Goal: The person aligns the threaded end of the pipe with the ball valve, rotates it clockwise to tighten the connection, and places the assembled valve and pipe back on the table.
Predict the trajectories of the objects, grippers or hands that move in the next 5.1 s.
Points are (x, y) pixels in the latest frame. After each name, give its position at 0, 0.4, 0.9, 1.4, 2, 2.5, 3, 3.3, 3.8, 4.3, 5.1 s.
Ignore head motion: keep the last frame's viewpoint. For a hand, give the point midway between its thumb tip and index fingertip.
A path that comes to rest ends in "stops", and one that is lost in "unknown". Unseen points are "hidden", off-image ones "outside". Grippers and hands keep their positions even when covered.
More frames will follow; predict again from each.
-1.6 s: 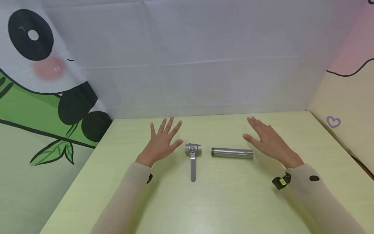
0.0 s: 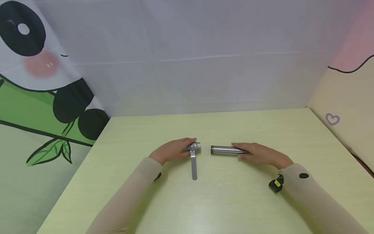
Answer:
metal ball valve with lever handle: (193, 150) (192, 149) (192, 151) (191, 151) (190, 147) (190, 144) (190, 142) (191, 140) stops
threaded steel pipe: (231, 151) (231, 151) (230, 153) (229, 153) (227, 146) (224, 140) (223, 139) (224, 138) stops
left hand: (189, 146) (188, 147) (187, 152) (187, 153) (187, 146) (187, 143) (189, 142) (189, 140) stops
right hand: (229, 150) (230, 151) (229, 153) (230, 154) (228, 147) (226, 141) (224, 141) (225, 139) stops

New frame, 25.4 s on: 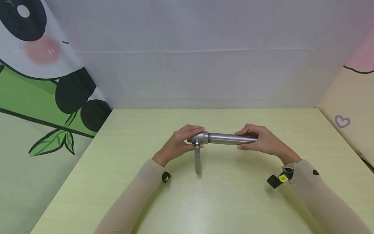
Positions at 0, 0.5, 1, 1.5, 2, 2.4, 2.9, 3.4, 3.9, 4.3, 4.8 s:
right hand: (231, 142) (231, 139) (231, 136) (229, 138) (230, 139) (230, 138) (230, 136) stops

